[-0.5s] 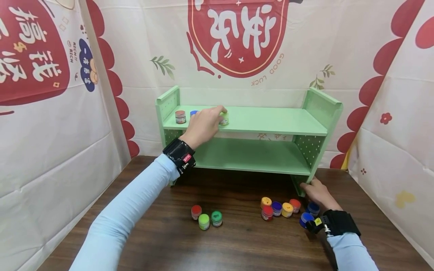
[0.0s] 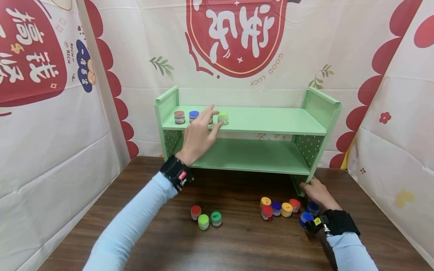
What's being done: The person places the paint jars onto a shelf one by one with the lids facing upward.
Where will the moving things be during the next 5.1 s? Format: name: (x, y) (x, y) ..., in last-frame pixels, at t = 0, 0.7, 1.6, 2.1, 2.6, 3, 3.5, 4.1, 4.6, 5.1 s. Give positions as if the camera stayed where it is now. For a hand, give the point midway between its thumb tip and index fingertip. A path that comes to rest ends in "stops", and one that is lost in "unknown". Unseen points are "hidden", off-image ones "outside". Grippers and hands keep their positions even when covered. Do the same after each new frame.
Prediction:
dark green paint jar: (216, 219) (216, 219) (219, 211) (219, 205) (217, 199) (215, 196) (215, 196) (215, 195) (219, 194) (225, 184)
left hand: (227, 120) (233, 190) (229, 208) (229, 202) (225, 197) (223, 192) (224, 194) (223, 191) (227, 192) (234, 182)

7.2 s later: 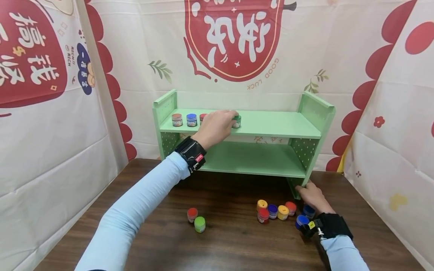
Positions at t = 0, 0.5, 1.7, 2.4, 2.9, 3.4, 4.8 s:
red paint jar: (193, 215) (193, 215) (193, 215) (192, 215) (193, 214) (198, 206) (208, 200)
left hand: (244, 120) (239, 140) (206, 200) (200, 210) (201, 214) (206, 206) (216, 199)

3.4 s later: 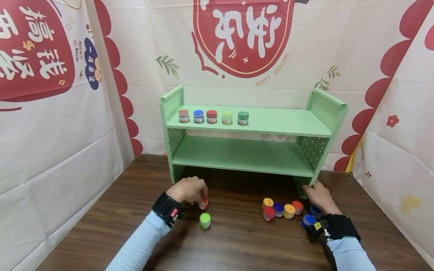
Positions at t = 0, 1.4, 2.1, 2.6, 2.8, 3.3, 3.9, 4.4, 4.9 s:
red paint jar: (204, 203) (213, 198) (214, 195) (215, 191) (219, 187) (224, 167) (244, 137) (259, 122) (260, 121)
left hand: (211, 204) (222, 197) (221, 192) (224, 189) (227, 187) (233, 167) (251, 135) (268, 121) (269, 119)

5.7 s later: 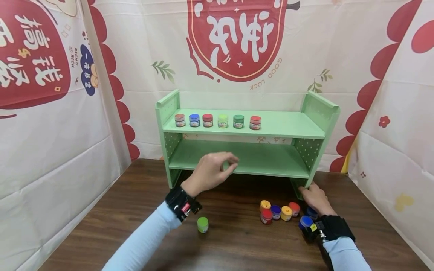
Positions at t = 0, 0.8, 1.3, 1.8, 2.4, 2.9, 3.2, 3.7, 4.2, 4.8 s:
light green paint jar: (203, 224) (203, 225) (203, 225) (214, 214) (221, 207) (222, 207) (222, 207) (221, 207) (221, 204) (222, 203)
left hand: (244, 165) (213, 217) (213, 221) (223, 210) (229, 201) (228, 204) (231, 206) (231, 206) (230, 201) (231, 201)

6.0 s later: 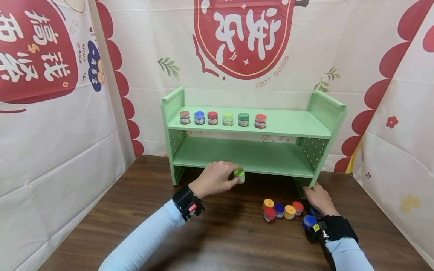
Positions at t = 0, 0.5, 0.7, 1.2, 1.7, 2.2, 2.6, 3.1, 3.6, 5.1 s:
light green paint jar: (239, 176) (264, 136) (271, 127) (278, 122) stops
left hand: (249, 174) (274, 136) (281, 126) (284, 123) (284, 120) (291, 120) (275, 158) (251, 168) (207, 149) (183, 167)
right hand: (313, 182) (313, 182) (313, 182) (313, 182) (313, 182) (314, 182) (313, 185) (312, 186) (311, 187) (283, 194)

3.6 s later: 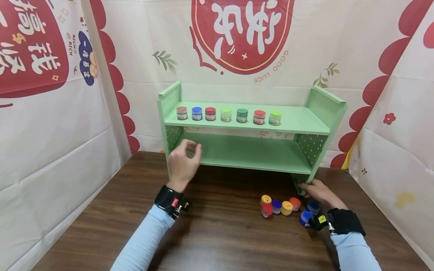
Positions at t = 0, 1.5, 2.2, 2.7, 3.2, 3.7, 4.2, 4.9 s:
blue paint jar: (313, 207) (313, 207) (313, 206) (311, 204) (310, 203) (308, 187) (304, 175) (291, 162)
left hand: (205, 145) (180, 164) stops
right hand: (308, 184) (281, 191) (318, 203) (317, 202) (316, 200) (313, 185) (309, 174) (295, 160)

